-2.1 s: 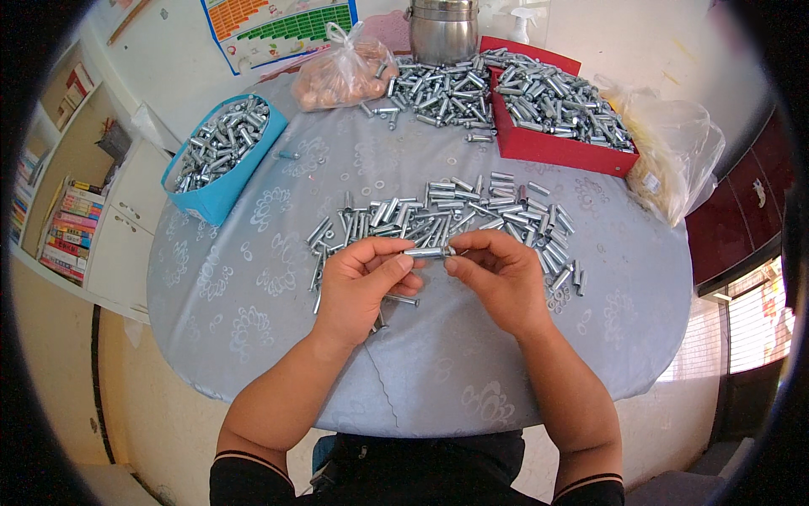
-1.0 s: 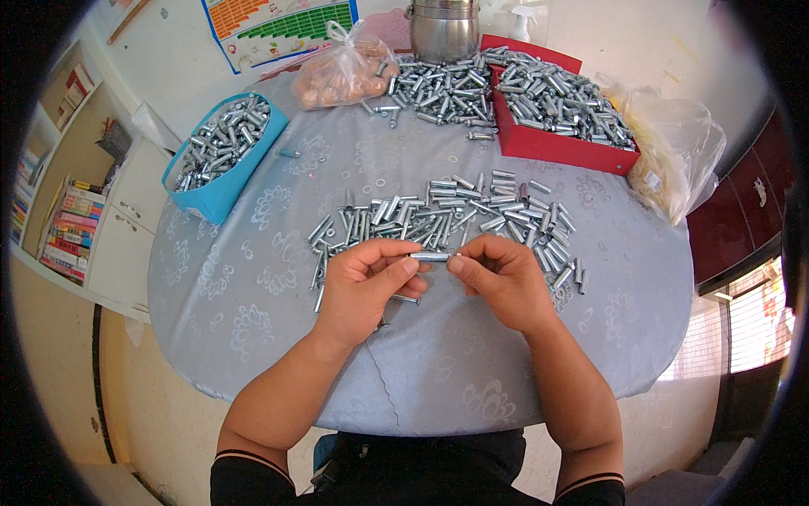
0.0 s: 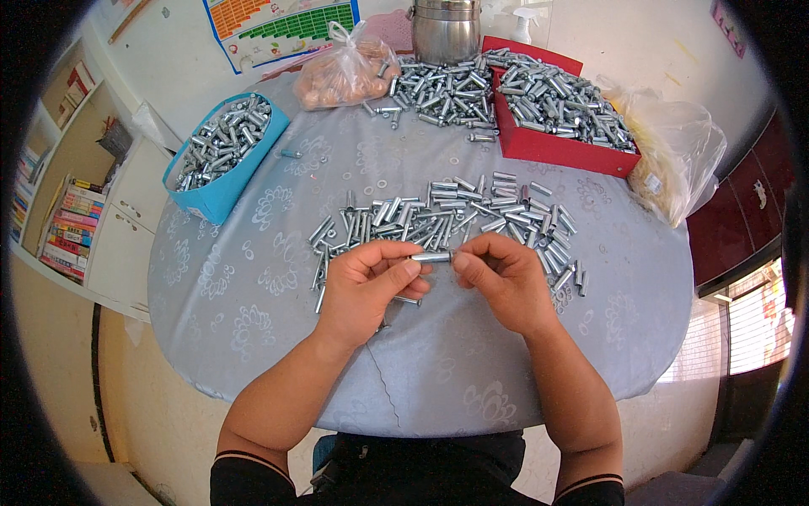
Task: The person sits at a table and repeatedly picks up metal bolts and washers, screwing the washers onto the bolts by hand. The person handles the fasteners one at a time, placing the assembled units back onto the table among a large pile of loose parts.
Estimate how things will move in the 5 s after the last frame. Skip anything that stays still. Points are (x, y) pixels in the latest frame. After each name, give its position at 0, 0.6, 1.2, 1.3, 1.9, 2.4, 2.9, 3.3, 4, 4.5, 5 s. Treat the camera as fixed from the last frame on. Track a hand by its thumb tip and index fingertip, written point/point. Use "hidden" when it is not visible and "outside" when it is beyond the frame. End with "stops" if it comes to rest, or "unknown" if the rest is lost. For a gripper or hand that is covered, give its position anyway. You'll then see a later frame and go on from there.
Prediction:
silver sleeve anchor bolt with nut: (434, 257) (435, 257) (434, 260) (434, 259) (438, 265) (434, 279) (439, 268) (435, 261) (436, 261) hidden hidden
left hand: (413, 263)/(420, 249) (412, 262)/(420, 248) (412, 264)/(419, 249) (411, 264)/(419, 250) (414, 269)/(424, 254) (429, 281)/(436, 270) (421, 273)/(430, 259) (417, 267)/(424, 253) (416, 265)/(423, 253) (396, 253)/(402, 236) (377, 242)/(384, 227)
right hand: (457, 261)/(458, 261) (462, 257)/(462, 257) (459, 259)/(459, 261) (457, 259)/(457, 264) (449, 271)/(455, 271) (443, 289)/(447, 281) (448, 276)/(452, 264) (458, 263)/(460, 264) (457, 266)/(457, 258) (468, 277)/(468, 270) (534, 208)/(513, 194)

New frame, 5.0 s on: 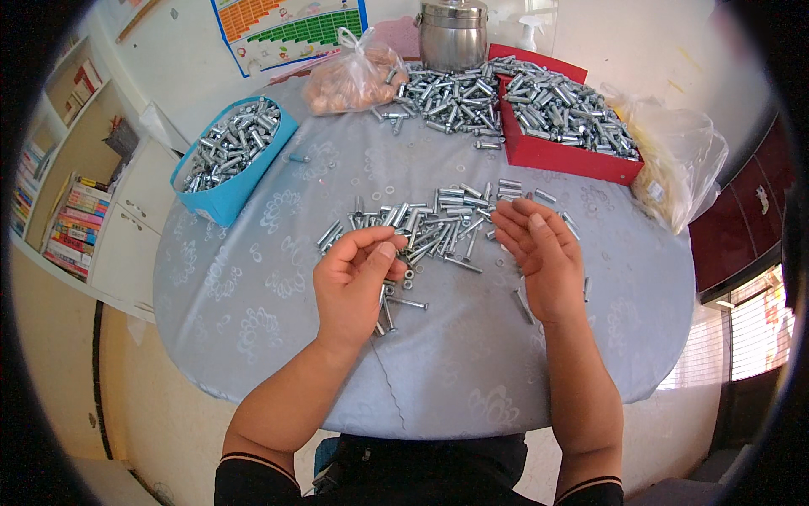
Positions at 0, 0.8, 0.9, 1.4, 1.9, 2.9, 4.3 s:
silver threaded bolt: (407, 302) (422, 306) (426, 305) (433, 277) (429, 262) (429, 265) (408, 246)
silver metal sleeve: hidden hidden hidden (525, 247) (470, 259) (438, 267) (418, 250)
left hand: (386, 247)/(392, 232) (413, 308)/(427, 300) (414, 307)/(430, 300) (417, 274)/(421, 257) (411, 262)/(414, 250) (423, 271)/(425, 250) (401, 255)/(403, 241)
right hand: (539, 215)/(519, 201) (588, 206)/(575, 205) (582, 206)/(572, 208) (524, 259)/(527, 241) (480, 261)/(482, 250) (465, 273)/(457, 267) (523, 248)/(524, 240)

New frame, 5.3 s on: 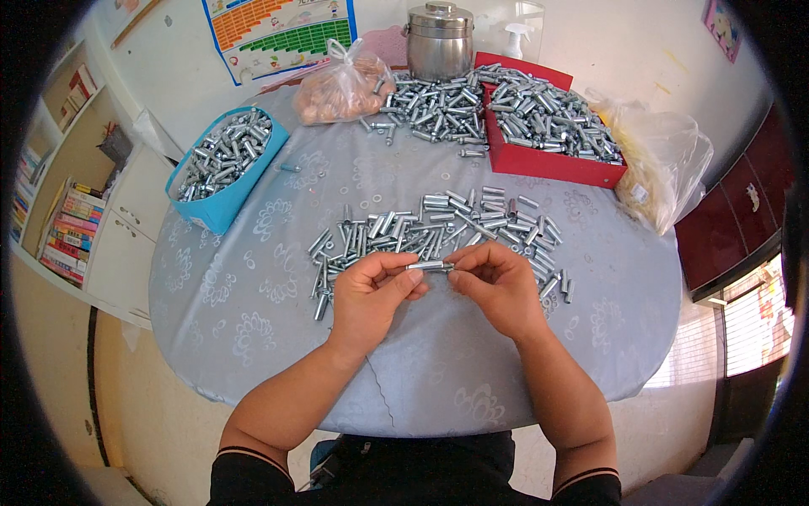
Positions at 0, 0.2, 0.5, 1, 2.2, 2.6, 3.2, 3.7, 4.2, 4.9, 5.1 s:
silver threaded bolt: (422, 266) (422, 267) (414, 263) (411, 259) (413, 261) (413, 263) (410, 263) (402, 254) (395, 248) (400, 254) (407, 258)
silver metal sleeve: (430, 266) (429, 267) (421, 262) (419, 257) (419, 260) (420, 262) (418, 261) (409, 252) (402, 247) (407, 253) (414, 257)
small silver washer: (447, 266) (446, 266) (440, 260) (435, 255) (436, 259) (437, 261) (435, 258) hidden hidden hidden hidden
left hand: (415, 273)/(416, 260) (414, 275)/(417, 262) (408, 271)/(411, 257) (401, 266)/(404, 252) (404, 270)/(406, 256) (405, 270)/(407, 258) (403, 268)/(407, 256) (393, 261)/(395, 249) (386, 255)/(386, 245) (391, 260)/(392, 250) (398, 265)/(399, 253)
right hand: (454, 276)/(459, 269) (450, 278)/(455, 270) (468, 256)/(467, 254) (456, 264)/(460, 257) (447, 265)/(449, 258) (449, 267)/(450, 259) (471, 254)/(470, 247) (497, 254)/(495, 246) (460, 253)/(455, 232) (470, 274)/(461, 267) (473, 263)/(470, 247)

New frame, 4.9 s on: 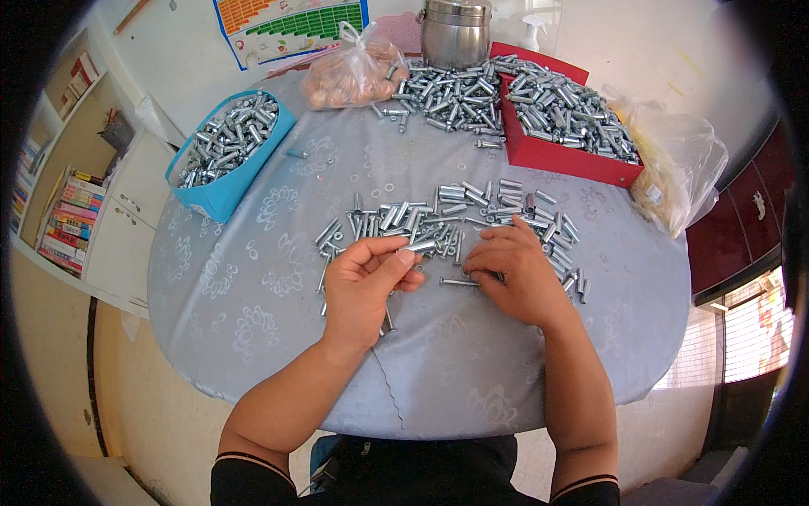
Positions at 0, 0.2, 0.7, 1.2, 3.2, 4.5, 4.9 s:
silver threaded bolt: (415, 248) (422, 253) (431, 262) (433, 265) (438, 270) hidden hidden
silver metal sleeve: (422, 247) (430, 251) (439, 262) (441, 265) (444, 271) hidden hidden
small silver hex nut: hidden (485, 249) (466, 262) (465, 264) (467, 271) hidden hidden
left hand: (405, 254)/(405, 243) (412, 259)/(414, 246) (423, 269)/(425, 255) (426, 273)/(428, 258) (430, 275)/(433, 261) (405, 260)/(408, 244) (443, 292)/(448, 273)
right hand: (486, 271)/(476, 262) (490, 260)/(488, 242) (473, 270)/(469, 251) (467, 272)/(468, 261) (467, 277)/(467, 272) (559, 214)/(544, 213) (537, 226)/(533, 227)

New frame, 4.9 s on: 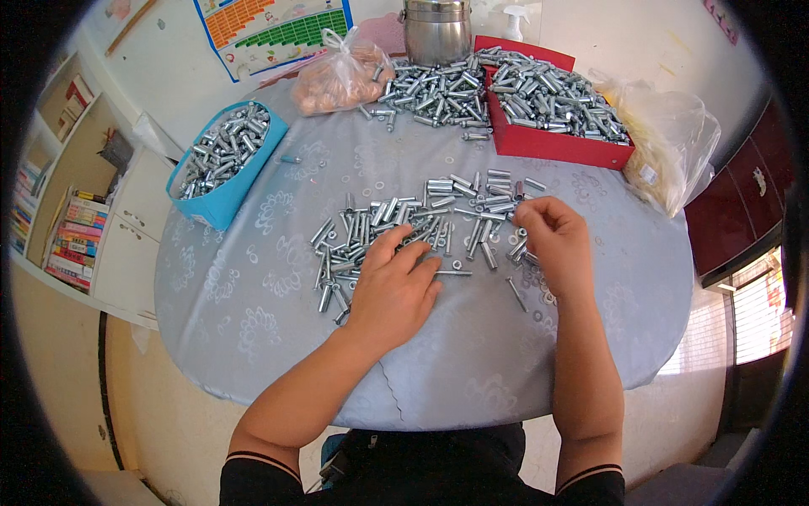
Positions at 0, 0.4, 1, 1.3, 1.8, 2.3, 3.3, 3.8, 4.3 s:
silver threaded bolt: (453, 273) (441, 262) (427, 250) (424, 255) (421, 261) (429, 260) (413, 247) stops
silver metal sleeve: (488, 256) (487, 244) (469, 238) (442, 252) (433, 257) (436, 258) (420, 244) stops
left hand: (435, 284)/(438, 264) (423, 272)/(422, 259) (406, 259)/(404, 248) (413, 264)/(412, 250) (425, 275)/(424, 248) (420, 271)/(422, 256) (403, 255)/(405, 243) stops
right hand: (524, 213)/(521, 214) (485, 254)/(489, 233) (480, 239)/(481, 228) (465, 253)/(461, 244) (458, 258)/(453, 248) (460, 259)/(458, 249) (515, 216)/(515, 208) (485, 240)/(483, 229) (475, 243)/(479, 236)

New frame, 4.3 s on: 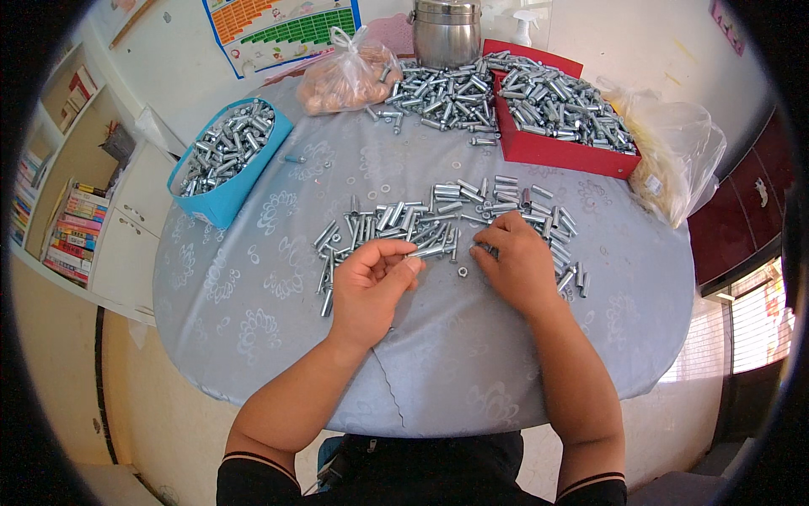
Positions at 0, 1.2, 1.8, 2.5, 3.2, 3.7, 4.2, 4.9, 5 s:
silver threaded bolt: (422, 253) (429, 258) (430, 260) (436, 267) (438, 269) (427, 258) stops
silver metal sleeve: (430, 252) (435, 257) (438, 259) (443, 265) (445, 267) (434, 256) stops
left hand: (412, 260)/(414, 249) (419, 267)/(421, 255) (422, 270)/(424, 258) (429, 277)/(430, 264) (430, 278)/(431, 265) (418, 269)/(418, 256) unknown
right hand: (481, 249)/(486, 243) (471, 252)/(464, 251) (465, 258)/(463, 248) (465, 254)/(460, 249) (492, 239)/(502, 212) (510, 232)/(512, 224) (539, 224)/(542, 220) (526, 239)/(526, 233) (517, 248)/(516, 241)

